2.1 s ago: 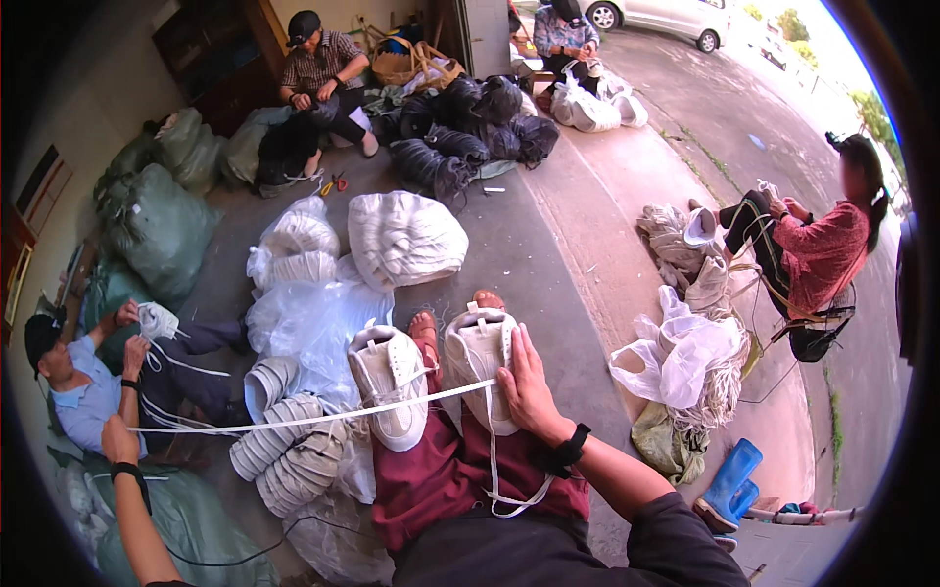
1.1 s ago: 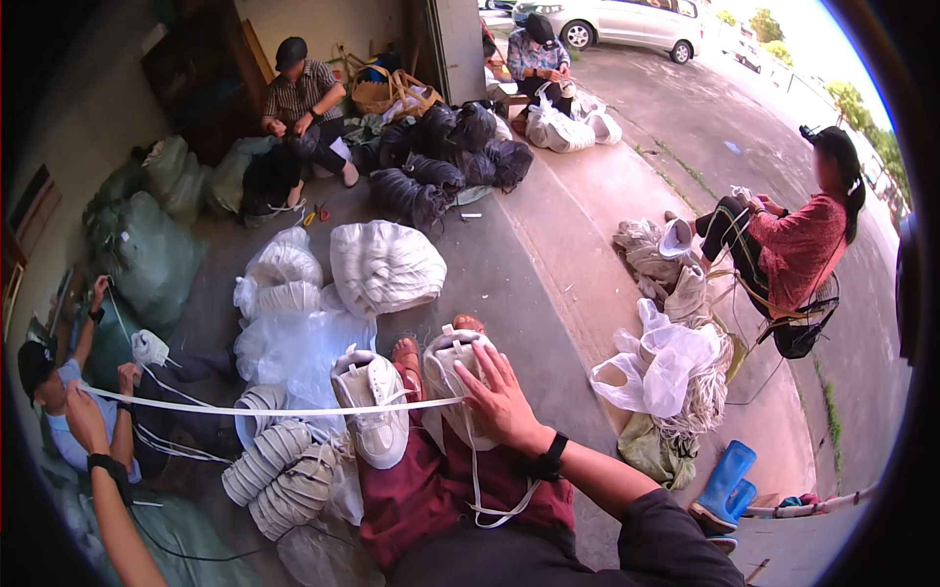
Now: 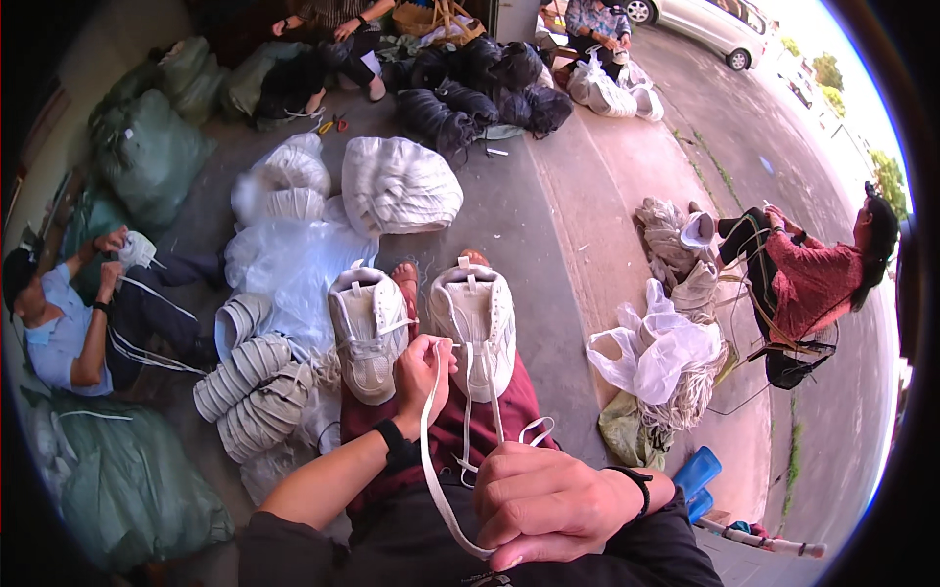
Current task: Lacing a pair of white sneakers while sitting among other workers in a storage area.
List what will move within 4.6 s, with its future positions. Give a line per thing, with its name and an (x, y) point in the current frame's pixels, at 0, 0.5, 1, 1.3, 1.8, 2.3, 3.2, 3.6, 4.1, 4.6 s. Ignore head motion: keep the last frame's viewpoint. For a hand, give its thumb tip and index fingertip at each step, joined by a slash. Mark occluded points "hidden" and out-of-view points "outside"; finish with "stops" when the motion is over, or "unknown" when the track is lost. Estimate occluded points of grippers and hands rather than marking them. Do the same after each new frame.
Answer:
white shoelace: (441, 492) (466, 474) (481, 473) (485, 468) (466, 445) (446, 443) stops
left hand: (454, 339)/(455, 349) (455, 330)/(458, 342) (464, 333)/(461, 342) (460, 340)/(461, 336) (462, 336)/(455, 341) (456, 338)/(451, 337) (456, 340)/(459, 324) (453, 336)/(453, 333) (456, 331)/(449, 329) (472, 325)/(464, 324)
right hand: (496, 564)/(497, 541) (511, 536)/(503, 522) (531, 541)/(522, 524) (534, 539)/(528, 522) (502, 516)/(499, 500) (494, 353)/(494, 308) (483, 333)/(518, 290) stops

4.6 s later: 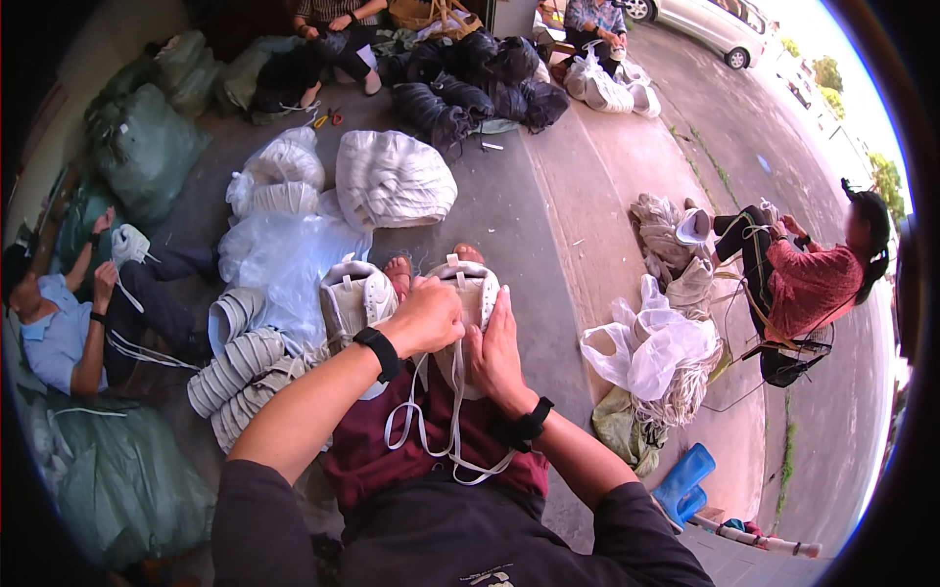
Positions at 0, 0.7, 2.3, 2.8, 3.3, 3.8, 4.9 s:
white sneaker upper: (467, 327) (460, 325) (448, 328) (463, 327) stops
white shoelace: (438, 445) (438, 442) (496, 327) (467, 335) (459, 336) (448, 342) (459, 312)
left hand: (463, 321)/(455, 320) (452, 300)/(446, 290) (434, 335)/(432, 349) (446, 339)/(439, 342) (439, 334)/(432, 338) (450, 364)/(436, 356) (447, 330)/(426, 351)
right hand: (476, 327)/(508, 288) (468, 325)/(469, 303) (708, 284)/(700, 279) (501, 331)/(504, 315) (490, 335)/(498, 328) (484, 332)/(498, 330) (506, 275)/(493, 291)

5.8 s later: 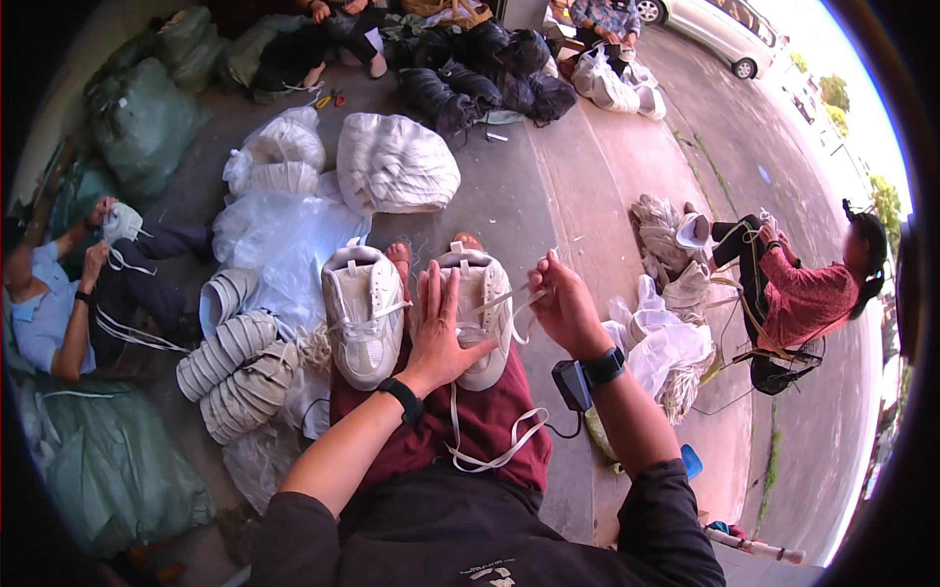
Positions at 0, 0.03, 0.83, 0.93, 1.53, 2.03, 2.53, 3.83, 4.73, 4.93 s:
white shoelace: (499, 301) (500, 301) (439, 418) (437, 414) (433, 375) (443, 328) (512, 310) (684, 315) (651, 329) (641, 325)
left hand: (499, 342)/(456, 264) (499, 342)/(456, 265) (448, 310)/(444, 293) (443, 314)/(447, 306) (442, 322)/(443, 300) (430, 330)/(432, 310) (435, 329)/(440, 311) (470, 376)/(480, 374) (559, 338)/(562, 318) (581, 340)/(577, 346)
right hand: (557, 250)/(548, 264) (559, 249)/(550, 263) (470, 466)/(462, 462) (473, 452)/(468, 441) (472, 337)/(463, 326) (563, 268)/(550, 256) (813, 193)/(800, 179) (878, 270)/(881, 261) (900, 245)/(898, 236) (836, 243)/(836, 226)

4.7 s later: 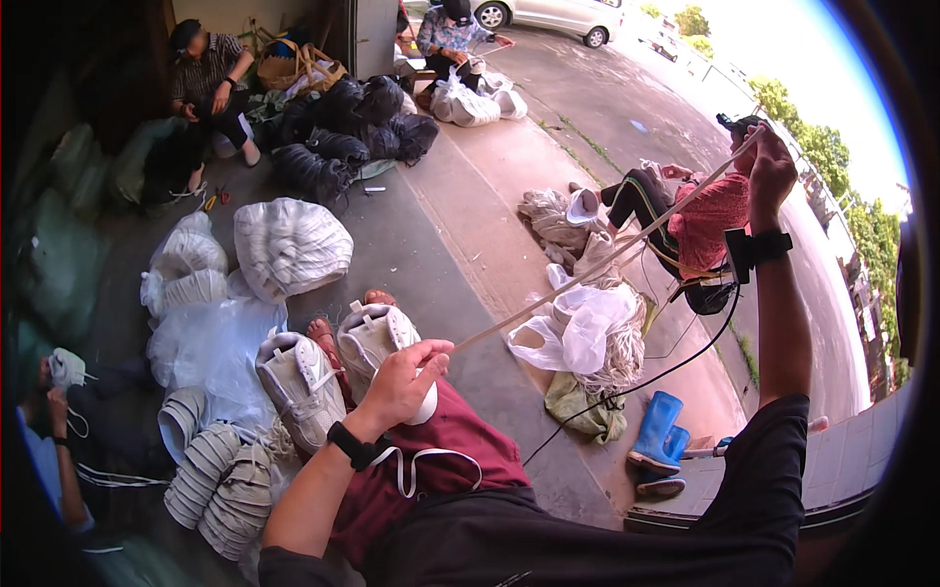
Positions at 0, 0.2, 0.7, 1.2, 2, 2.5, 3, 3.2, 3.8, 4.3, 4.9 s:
white sneaker upper: (382, 352) (382, 352) (373, 315) (362, 319) (397, 352) (400, 353) (401, 353) (401, 353) (403, 347) (414, 342) (405, 342)
white shoelace: (521, 316) (510, 316) (485, 302) (499, 288) (444, 370) (446, 370) (440, 396) (441, 397) (418, 346) (354, 374) (421, 358)
left hand: (447, 352)/(447, 336) (449, 349)/(455, 354) (477, 307)/(496, 323) (492, 290)/(507, 305) (408, 329)/(404, 342) (410, 336)/(412, 345) (412, 342)/(414, 344) (413, 345)/(413, 345) (348, 345)/(345, 346) (150, 420)/(143, 420) (416, 346)/(412, 335)
right hand: (764, 127)/(760, 121) (689, 162)/(684, 147) (431, 352)/(430, 344) (414, 347)/(417, 339) (422, 343)/(426, 310) (422, 341)/(425, 311) (410, 373)/(427, 312) (412, 372)/(429, 315) (424, 366)/(449, 312) (441, 361)/(462, 309) (420, 368)/(437, 316)

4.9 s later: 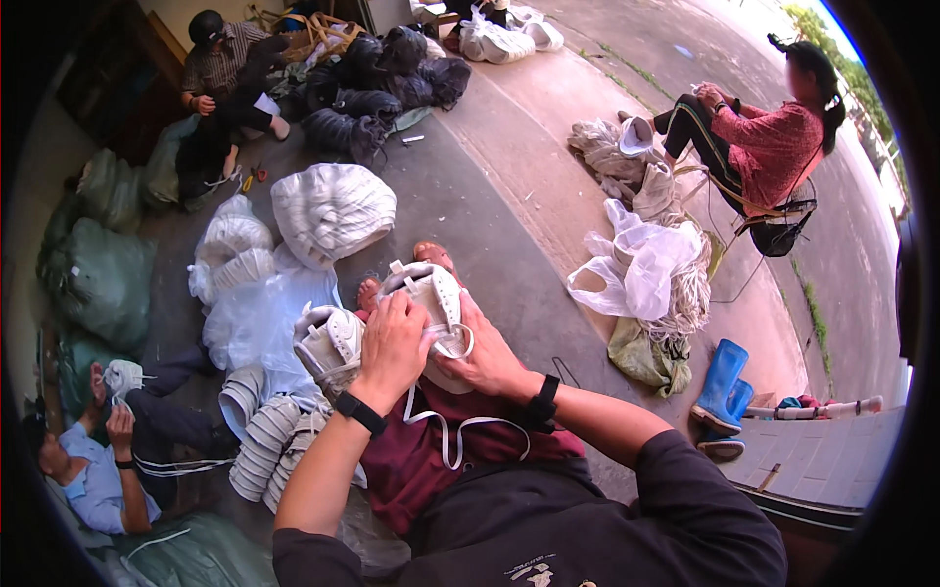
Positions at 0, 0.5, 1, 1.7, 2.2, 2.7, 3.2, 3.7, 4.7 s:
white sneaker upper: (432, 320) (439, 317) (434, 317) (436, 316) (437, 316) (433, 322) (410, 339) stops
white shoelace: (441, 346) (431, 321) (445, 414) (422, 326) (413, 323) (439, 381) (470, 342) (429, 340) (371, 342)
left hand: (436, 332)/(428, 321) (386, 318)/(375, 310) (446, 334)/(443, 324) (383, 329)/(376, 331) (368, 324)/(360, 329) (442, 416)/(434, 411) (415, 376)/(399, 357) (348, 372)/(344, 369) (236, 306)/(247, 279)
right hand: (444, 354)/(462, 292) (458, 346)/(480, 283) (451, 350)/(475, 287) unknown

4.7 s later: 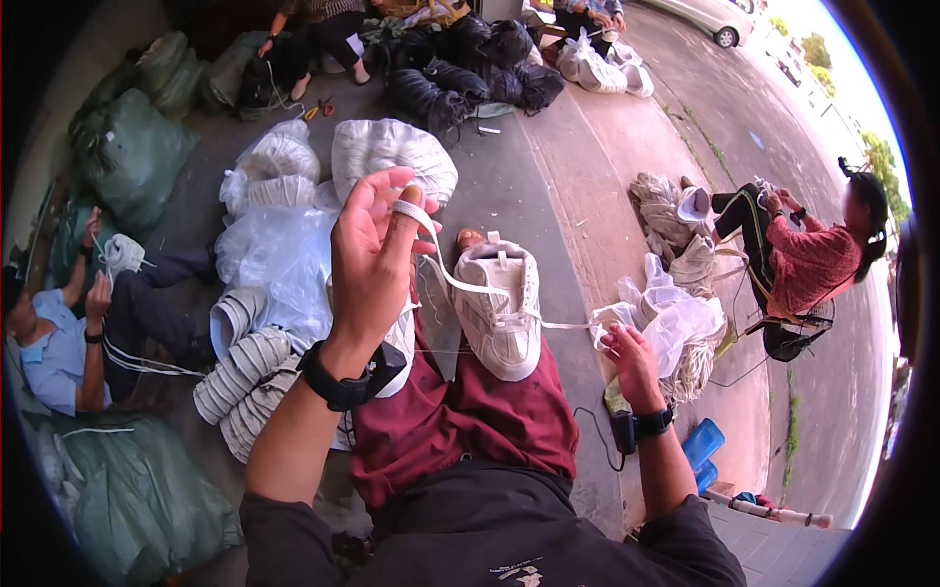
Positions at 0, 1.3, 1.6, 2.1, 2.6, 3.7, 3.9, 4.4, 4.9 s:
white sneaker upper: (385, 338) (363, 285) (376, 253) (442, 224) (480, 294) (480, 306) stops
white shoelace: (485, 292) (463, 323) (463, 323) (463, 323) hidden hidden hidden hidden hidden
white shoelace: (385, 327) (385, 327) (397, 235) (515, 201) (548, 288) (452, 310) (452, 310) (378, 316) (417, 340)
left hand: (415, 184)/(420, 166) (294, 243)/(320, 248) (288, 206)/(322, 206) (372, 183)/(388, 195) (462, 249)/(436, 247) (456, 262)/(445, 257) (453, 297)/(416, 277) (323, 297)/(332, 289) (399, 357)/(403, 342)
right hand: (624, 324)/(616, 323) (413, 290)/(409, 261) (423, 229)/(424, 238) (611, 188)/(615, 183) (630, 281)/(630, 278) (468, 279)/(506, 230) (463, 289)/(502, 236) (445, 291)/(479, 242) (440, 291)/(467, 251)

